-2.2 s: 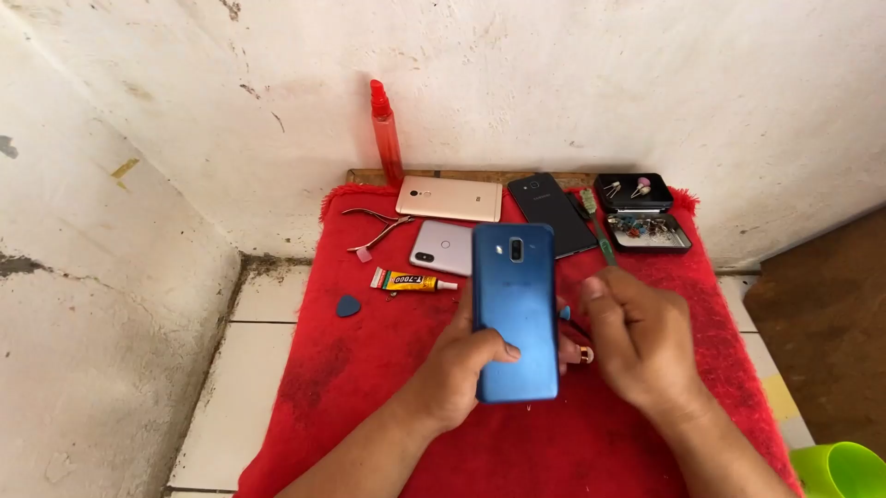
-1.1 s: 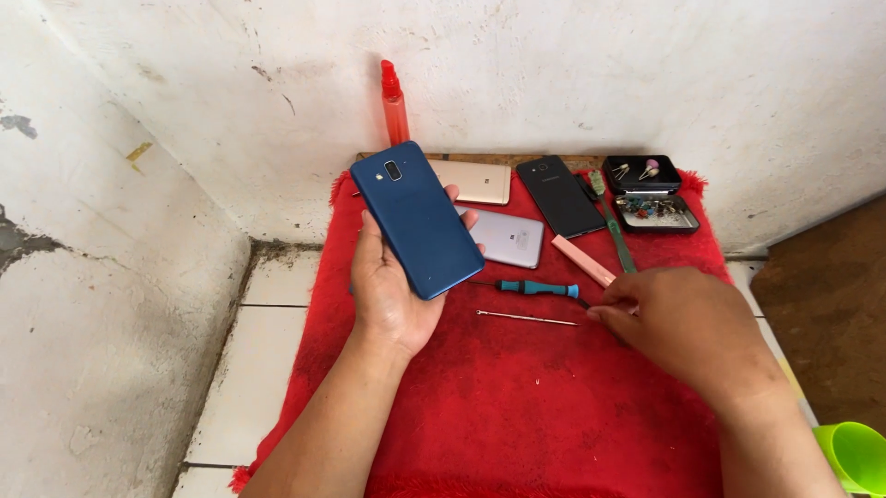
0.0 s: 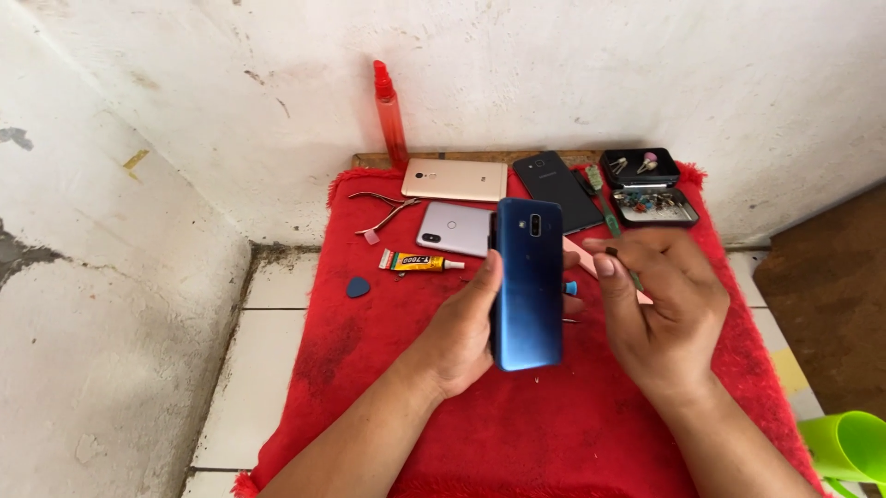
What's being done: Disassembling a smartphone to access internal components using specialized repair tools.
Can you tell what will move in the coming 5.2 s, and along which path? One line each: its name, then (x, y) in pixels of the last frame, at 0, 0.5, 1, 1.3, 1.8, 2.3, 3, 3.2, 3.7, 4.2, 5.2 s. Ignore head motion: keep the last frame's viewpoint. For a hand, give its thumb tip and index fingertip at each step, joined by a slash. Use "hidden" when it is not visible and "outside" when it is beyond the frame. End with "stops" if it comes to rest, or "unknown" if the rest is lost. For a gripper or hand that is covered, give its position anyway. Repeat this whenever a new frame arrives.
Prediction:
blue smartphone: (529, 285) (509, 275) (529, 299) (525, 299) (525, 296) (517, 312) (528, 246) (529, 261) (535, 242) (548, 256) (471, 231)
blue phone back cover: (530, 285) (509, 275) (533, 299) (529, 299) (531, 296) (521, 313) hidden hidden hidden (548, 256) (471, 231)
thin black pry tool: (611, 253) (600, 251) (564, 265) (585, 264) (576, 259) (569, 254) (609, 250) (609, 247) (620, 252) (602, 314) (567, 280)
left hand: (490, 248)/(574, 250) (475, 242)/(539, 245) (540, 327)/(513, 218) (540, 324)/(495, 214) (540, 313)/(512, 213) (533, 306)/(533, 228) (493, 258)/(457, 196) (483, 244)/(481, 202) (513, 262)/(499, 207) (422, 226)/(513, 225) (490, 245)/(474, 217)
right hand: (604, 254)/(599, 245) (604, 243)/(589, 246) (574, 273)/(576, 269) (607, 264)/(569, 255) (575, 260)/(579, 266) (576, 262)/(563, 238) (558, 270)/(603, 274) (549, 272)/(597, 271) (559, 267)/(614, 274) (603, 249)/(613, 305) (555, 277)/(550, 270)

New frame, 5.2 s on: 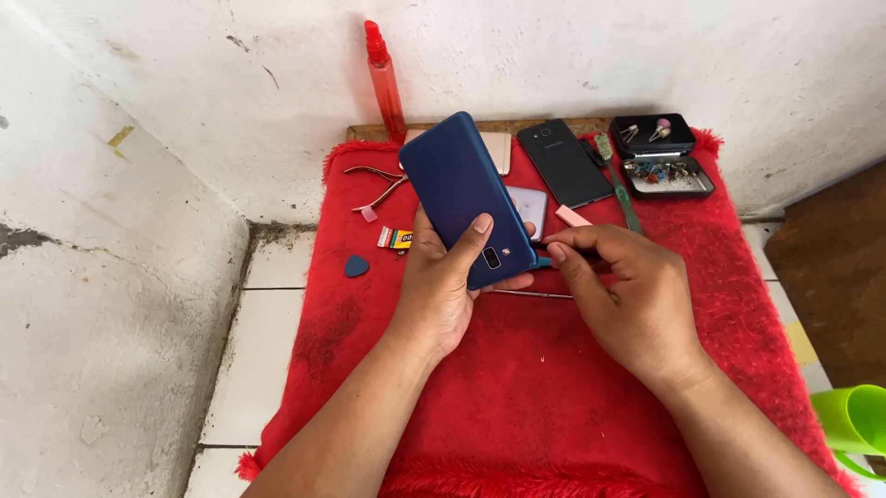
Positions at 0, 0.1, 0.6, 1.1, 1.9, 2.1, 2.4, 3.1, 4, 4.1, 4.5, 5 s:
blue smartphone: (468, 201) (470, 199) (483, 204) (497, 213) (499, 212) (484, 198) (487, 199) (483, 199) (497, 200) (499, 201) (468, 192) (481, 189)
blue phone back cover: (468, 201) (470, 199) (483, 204) (497, 213) (499, 212) (484, 198) (487, 199) (483, 199) (497, 200) (499, 201) (468, 192) (481, 189)
thin black pry tool: (570, 252) (573, 250) (582, 263) (552, 270) (550, 265) (544, 254) (544, 256) (581, 254) (598, 267) (602, 265) (552, 271) hidden
left hand: (488, 215)/(471, 187) (492, 215)/(472, 185) (502, 223)/(485, 186) (509, 231)/(504, 201) (510, 227)/(506, 197) (503, 222)/(484, 178) (501, 218)/(488, 183) (499, 218)/(493, 183) (513, 228)/(501, 180) (513, 227)/(498, 180) (444, 186)/(509, 193) (469, 208)/(483, 192)
right hand: (557, 249)/(552, 241) (559, 249)/(551, 238) (555, 255)/(547, 271) (556, 264)/(554, 282) (553, 259)/(563, 279) (552, 248)/(563, 274) (547, 248)/(563, 277) (556, 255)/(560, 241) (558, 263)/(564, 238) (564, 261)/(568, 236) (576, 268)/(556, 251) (535, 247)/(530, 219)

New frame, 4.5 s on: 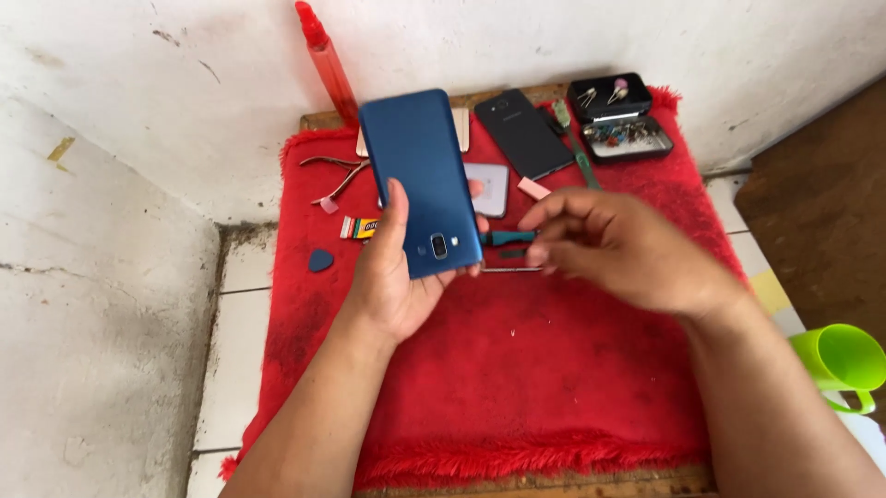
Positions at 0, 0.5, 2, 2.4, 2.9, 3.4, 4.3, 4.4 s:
blue smartphone: (421, 183) (436, 178) (405, 179) (447, 196) (443, 196) (454, 200) (463, 209) (465, 211)
blue phone back cover: (421, 183) (436, 178) (405, 179) (447, 196) (443, 196) (454, 200) (463, 209) (465, 211)
thin black pry tool: (518, 255) hidden (572, 281) (511, 225) (509, 234) (513, 219) (520, 218) (524, 218)
left hand: (393, 180)/(466, 179) (421, 200)/(443, 179) (422, 193)/(451, 164) (459, 214)/(504, 188) (459, 215)/(501, 189) (471, 224)/(499, 199) (479, 237)/(506, 218) (479, 237)/(508, 219)
right hand: (541, 250)/(520, 234) (495, 234)/(488, 205) (599, 278)/(575, 290) (527, 233)/(507, 224) (524, 236)/(506, 234) (524, 222)/(509, 217) (535, 217)/(532, 247) (542, 213)/(534, 238)

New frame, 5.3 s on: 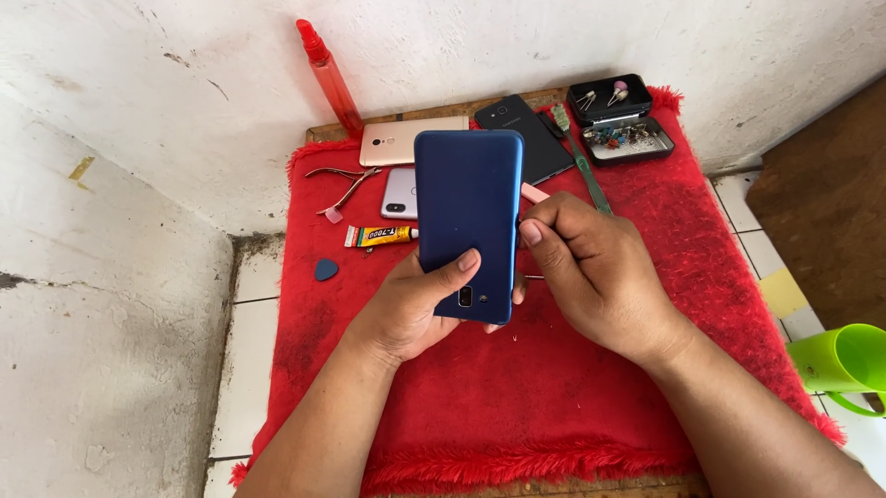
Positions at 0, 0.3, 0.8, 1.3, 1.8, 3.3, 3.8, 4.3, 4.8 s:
blue smartphone: (468, 225) (473, 225) (424, 201) (482, 207) (510, 228) (526, 240) (487, 210) (512, 251) (412, 195)
blue phone back cover: (468, 225) (472, 227) (420, 205) (452, 217) (504, 234) (544, 246) (463, 275) (448, 330) (597, 169)
thin black pry tool: (521, 221) (526, 241) (534, 268) (541, 290) stops
left hand: (478, 255)/(512, 233) (483, 256)/(511, 231) (374, 196)/(465, 178) (446, 245)/(497, 205) (508, 261)/(521, 268) (524, 269)/(534, 213) (453, 231)/(490, 206) (490, 245)/(542, 276) (348, 186)/(445, 182)
right hand: (529, 226)/(526, 253) (528, 229)/(533, 249) (548, 266)/(560, 281) (526, 222)/(515, 194) (523, 219)/(544, 228) (508, 246)/(572, 210) (529, 251)/(536, 232) (502, 277)/(515, 279) (707, 130)/(697, 111)

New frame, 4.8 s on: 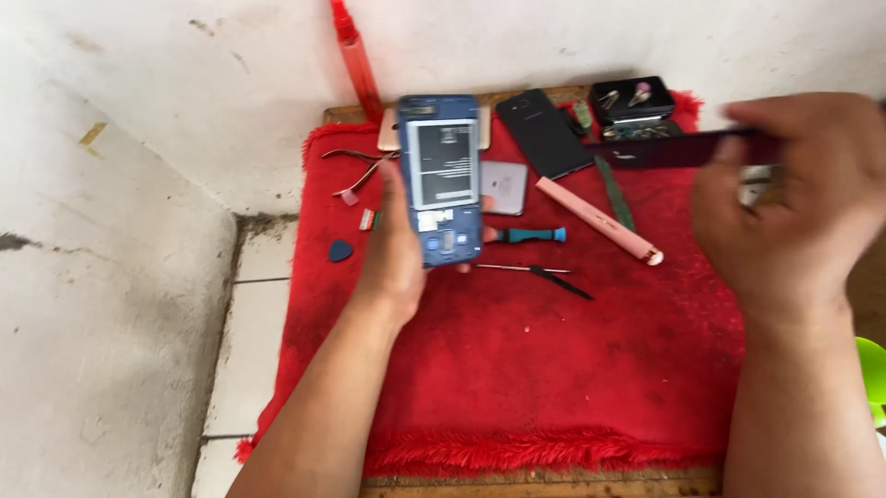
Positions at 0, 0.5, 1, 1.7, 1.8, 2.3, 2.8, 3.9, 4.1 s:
blue smartphone: (442, 180) (445, 169) (446, 151) (399, 187) (408, 192) (442, 218) (465, 231) (466, 243) (492, 258)
blue phone back cover: (678, 149) (693, 262) (695, 255) stops
thin black pry tool: (561, 282) (561, 282) (561, 282) (561, 282) (561, 282) (561, 282) (561, 282) (606, 223) (583, 238)
left hand: (381, 166)/(472, 170) (457, 190)/(445, 162) (457, 198)/(438, 152) (372, 159)/(380, 143) (376, 159)/(388, 151) (443, 227)/(432, 155) (364, 191)/(441, 140) (395, 184)/(489, 174) (418, 199)/(510, 190)
right hand: (744, 134)/(737, 114) (644, 239)/(665, 204) (659, 198)/(679, 163) (545, 222)/(588, 245) (561, 222)/(597, 247) (635, 251)/(623, 258) (608, 215)/(625, 256) (579, 220)/(569, 212) (567, 243)/(554, 221)

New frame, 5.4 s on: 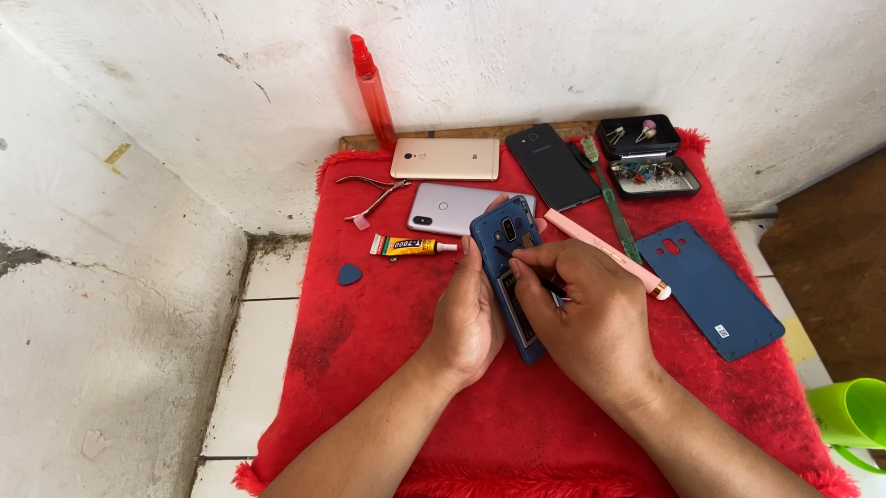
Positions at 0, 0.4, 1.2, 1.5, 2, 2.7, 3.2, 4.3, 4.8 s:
blue smartphone: (516, 277) (516, 278) (520, 282) (522, 283) (522, 277) (505, 275) (503, 293) (410, 237) (366, 228)
thin black pry tool: (548, 284) (553, 276) (510, 252) (511, 255) (551, 285) (640, 241) hidden (552, 308) (552, 308)
left hand: (464, 239)/(515, 202) (465, 239)/(504, 198) (462, 231)/(514, 198) (464, 232)/(515, 197) (466, 239)/(506, 198) (449, 228)/(494, 191) (442, 213)/(537, 237) (315, 187)/(416, 170) (261, 198)/(356, 165)
right hand: (519, 265)/(520, 254) (523, 267)/(516, 254) (518, 256)/(508, 257) (521, 254)/(508, 258) (507, 266)/(515, 238) (606, 240)/(598, 242) (715, 237)/(706, 246) (542, 273)/(559, 289) (549, 291)/(557, 301)

